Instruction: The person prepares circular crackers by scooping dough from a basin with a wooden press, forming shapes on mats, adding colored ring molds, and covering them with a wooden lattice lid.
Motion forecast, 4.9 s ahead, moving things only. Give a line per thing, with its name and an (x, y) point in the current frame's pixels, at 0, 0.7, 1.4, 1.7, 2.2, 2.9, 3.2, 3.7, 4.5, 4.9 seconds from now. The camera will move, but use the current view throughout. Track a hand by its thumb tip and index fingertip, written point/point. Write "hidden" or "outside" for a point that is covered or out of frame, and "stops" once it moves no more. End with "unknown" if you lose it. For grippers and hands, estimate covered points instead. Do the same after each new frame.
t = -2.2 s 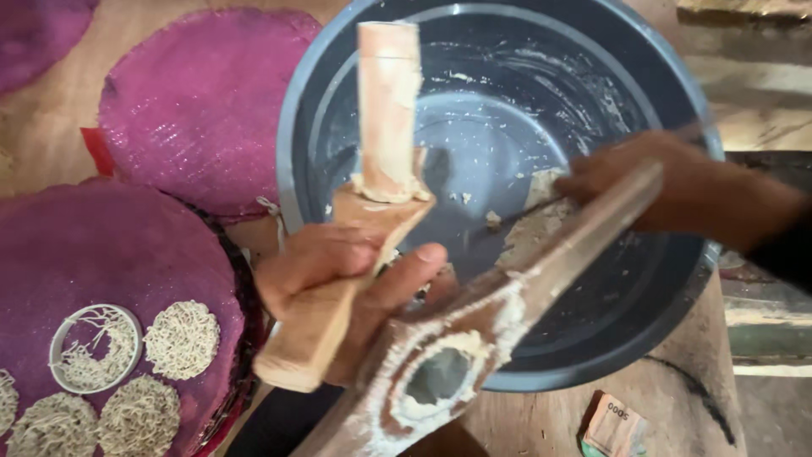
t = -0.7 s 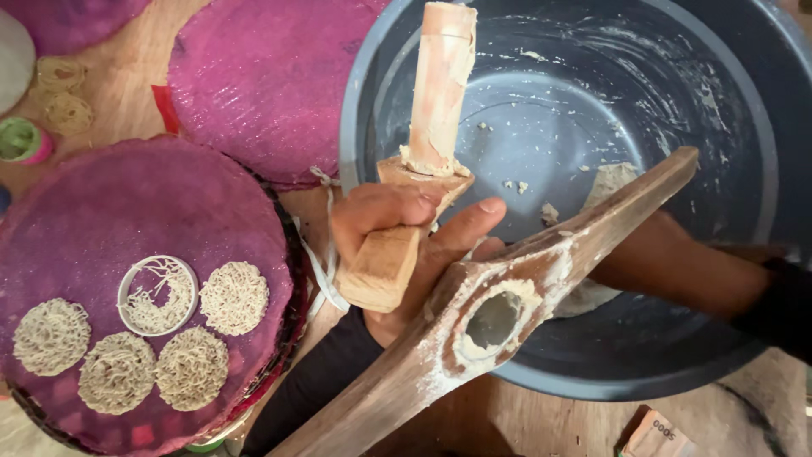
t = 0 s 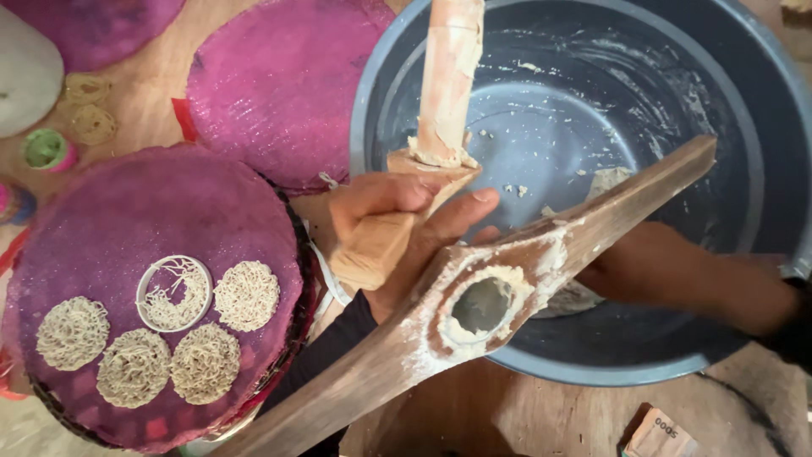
light wooden plunger with handle: (431, 175) (420, 147) (425, 143) (402, 135) (167, 119) (260, 107) (245, 87) (275, 106) (241, 102) (212, 104)
dark wooden press with metal barrel: (482, 305) (483, 276) (471, 269) (446, 271) (349, 202) (429, 196) (390, 174) (419, 201) (377, 167) (370, 150)
long dough spatula: (749, 240) (755, 213) (723, 273) (709, 300) (666, 217) (491, 188) (619, 160) (505, 210) (598, 175) (507, 188)
left hand: (458, 210)/(441, 182) (462, 182)/(442, 159) (472, 181)/(446, 164) (458, 159)/(415, 147) (306, 102)/(211, 119) (387, 183)/(397, 149) (358, 125)/(337, 112) (382, 154)/(380, 133) (340, 113)/(292, 125) (320, 72)/(258, 112)
right hand: (558, 265)/(539, 244) (578, 221)/(566, 200) (510, 260)/(490, 231) (526, 282)/(530, 270) (685, 259)/(659, 235) (535, 242)/(553, 217) (694, 227)/(695, 198) (546, 279)/(554, 220) (649, 243)/(651, 208) (516, 236)/(520, 208)

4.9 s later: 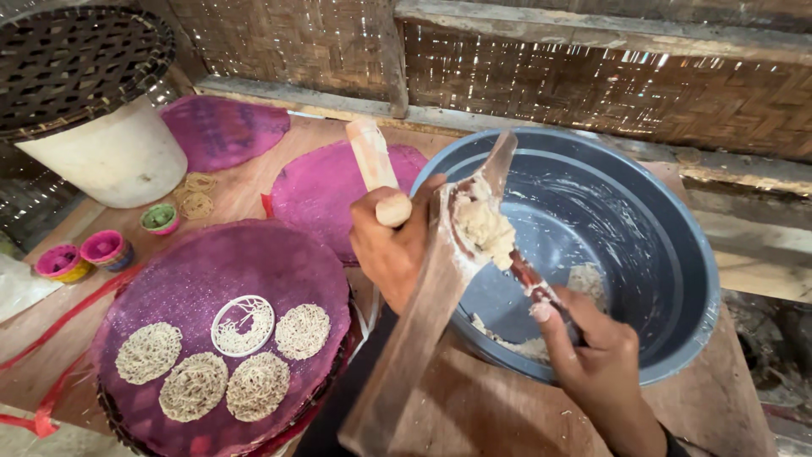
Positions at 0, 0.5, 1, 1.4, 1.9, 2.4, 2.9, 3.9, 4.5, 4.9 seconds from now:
light wooden plunger with handle: (383, 188) (386, 176) (354, 244) (387, 362) (447, 322) (371, 353) (404, 302) (285, 324) (286, 324) (277, 318)
dark wooden press with metal barrel: (463, 226) (468, 214) (292, 191) (212, 261) (286, 344) (292, 392) (306, 332) (252, 339) (258, 343) (249, 334)
long dough spatula: (535, 286) (537, 247) (597, 312) (572, 278) (572, 278) (572, 278) (572, 278) hidden hidden hidden
left hand: (445, 181)/(405, 196) (441, 169)/(402, 183) (284, 189)/(305, 156) (248, 202)/(283, 176) (301, 352)/(298, 315) (295, 418)/(296, 374) (224, 363)/(262, 309) (113, 245)/(119, 261) (116, 249)/(136, 264) (83, 244)/(125, 245)
right hand: (545, 309)/(548, 291) (547, 280)/(539, 288) (605, 302)/(612, 292) (496, 308)/(456, 285) (454, 354)/(440, 299) (341, 438)/(380, 318) (408, 372)/(398, 361) (374, 338)/(397, 371) (370, 337)/(396, 372) (358, 338)/(386, 360)

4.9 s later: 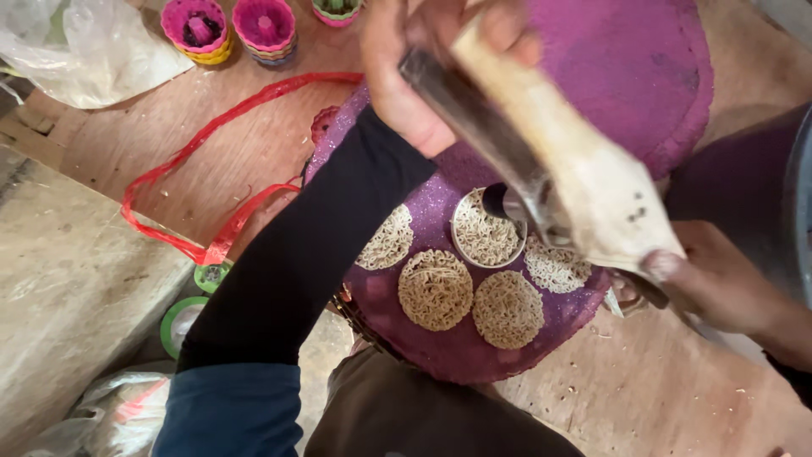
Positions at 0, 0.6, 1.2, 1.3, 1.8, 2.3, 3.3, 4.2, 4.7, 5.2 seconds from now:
light wooden plunger with handle: (606, 201) (517, 91) (385, 103) (384, 103) (389, 98) (508, 132) (520, 144) (482, 134) (500, 130) (537, 126)
dark wooden press with metal barrel: (543, 203) (427, 151) (350, 177) (350, 177) (361, 180) (422, 176) (466, 166) (431, 154) (452, 157) (473, 130)
white plastic ring mold: (488, 227) (488, 227) (476, 219) (474, 220) hidden hidden (413, 171) stops
left hand: outside/(467, 9) (503, 167)/(485, 137) (411, 177)/(383, 121) (411, 178)/(381, 123) (419, 182)/(393, 126) (472, 186)/(438, 162) outside/(319, 24) outside/(277, 24) outside/(290, 23) (328, 31)/(381, 38)
right hand: (654, 249)/(626, 270) (508, 255)/(521, 173) (485, 258)/(495, 167) (483, 258)/(493, 167) (471, 225)/(448, 155) (610, 163)/(533, 159) (592, 155)/(563, 182) (538, 156)/(576, 202) (548, 152)/(595, 195) (589, 153)/(572, 162)

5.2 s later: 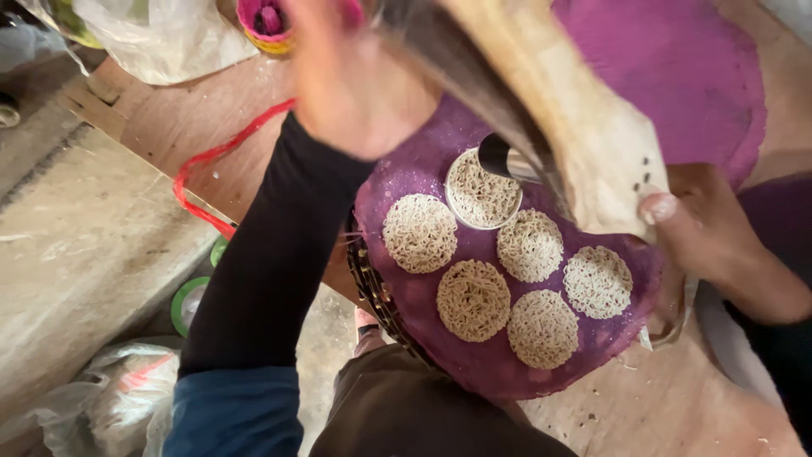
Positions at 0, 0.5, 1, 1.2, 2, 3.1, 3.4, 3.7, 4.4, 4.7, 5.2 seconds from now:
light wooden plunger with handle: (609, 165) (488, 122) (459, 153) (452, 150) (408, 151) (322, 170) (351, 170) (482, 246) outside outside outside
dark wooden press with metal barrel: (539, 159) (353, 118) (369, 162) (361, 164) (331, 173) (235, 202) (247, 209) (259, 302) outside outside outside
white plastic ring mold: (483, 188) (517, 216) (528, 231) (521, 225) (506, 224) (437, 203) (456, 102) stops
left hand: (449, 51)/(486, 62) (517, 177)/(495, 110) (500, 202)/(479, 152) (500, 206)/(478, 153) (458, 208)/(439, 152) (400, 215)/(358, 154) (411, 214)/(363, 159) (532, 268)/(515, 207) outside outside outside
right hand: (647, 197)/(620, 200) (524, 232)/(534, 165) (533, 248)/(550, 180) (511, 257)/(524, 179) (504, 246)/(514, 166) (490, 192)/(465, 165) (517, 178)/(496, 153) (758, 224)/(729, 199) unknown

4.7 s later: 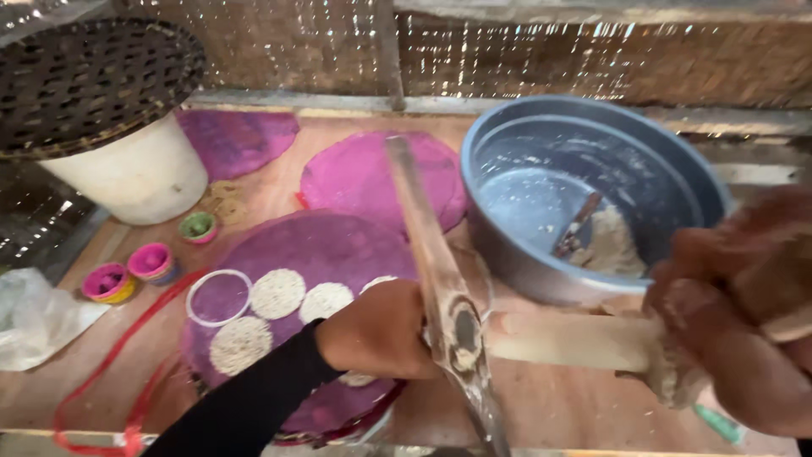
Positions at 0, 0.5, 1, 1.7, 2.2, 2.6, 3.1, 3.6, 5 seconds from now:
light wooden plunger with handle: (679, 345) (765, 120) (561, 162) (559, 180) (568, 178) (571, 184) (575, 184) (558, 191) (555, 162)
dark wooden press with metal barrel: (463, 333) (546, 265) (491, 223) (558, 265) (565, 260) (578, 267) (585, 264) (577, 266) (598, 216)
long dough spatula: (580, 222) (580, 222) (580, 222) hidden hidden (807, 244) (768, 254) hidden (732, 314)
blue plastic basin: (594, 197) (594, 197) (582, 188) (609, 246) stops
left hand: (454, 364)/(458, 329) (597, 300)/(581, 233) (550, 191)/(498, 143) (584, 222)/(566, 186) (602, 224)/(580, 184) (609, 233)/(585, 191) (603, 242)/(586, 192) (594, 236)/(576, 194) (603, 210)/(583, 178)
right hand: (690, 275)/(707, 274) (787, 109)/(762, 108) (595, 323)/(592, 300) (613, 304)/(597, 291) (712, 283)/(696, 276) (715, 279)/(706, 276) (663, 316)/(651, 304) (615, 318)/(599, 301) (764, 363)/(741, 343)

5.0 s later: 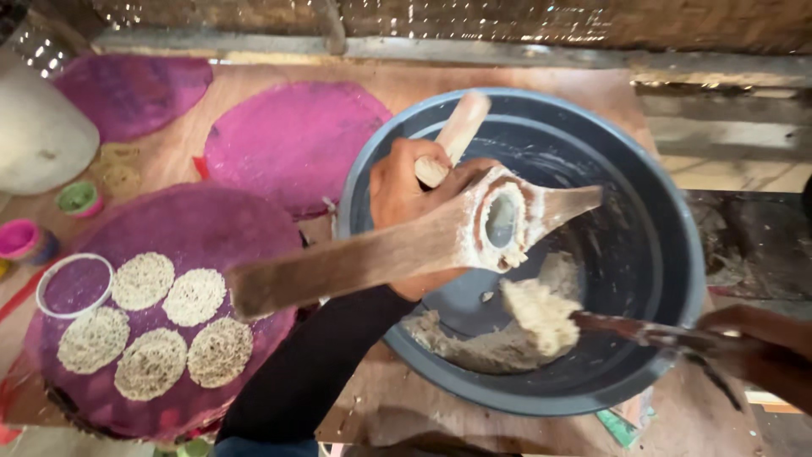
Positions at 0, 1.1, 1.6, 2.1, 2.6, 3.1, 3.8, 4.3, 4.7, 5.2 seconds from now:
light wooden plunger with handle: (447, 150) hidden (478, 173) (447, 155) (448, 174) (450, 193) (405, 415) (302, 427) outside (81, 363)
dark wooden press with metal barrel: (500, 220) (505, 208) (528, 231) (462, 197) (454, 194) (499, 253) (34, 337) outside outside outside
long dough spatula: (647, 333) (639, 265) (589, 245) (584, 249) (554, 296) (537, 286) (685, 370) hidden hidden hidden
left hand: (508, 210)/(479, 173) (512, 218)/(500, 197) (521, 228)/(519, 188) (486, 209)/(454, 155) (478, 210)/(457, 177) (491, 228)/(486, 205) (109, 364)/(108, 293) outside outside outside/(13, 385)
right hand: (685, 353)/(666, 328) (689, 295)/(673, 240) (654, 311)/(609, 249) (627, 308)/(628, 277) (596, 330)/(582, 312) (615, 321)/(578, 279) (561, 308)/(554, 274) outside/(304, 364) outside/(25, 387) (78, 445)/(113, 315)

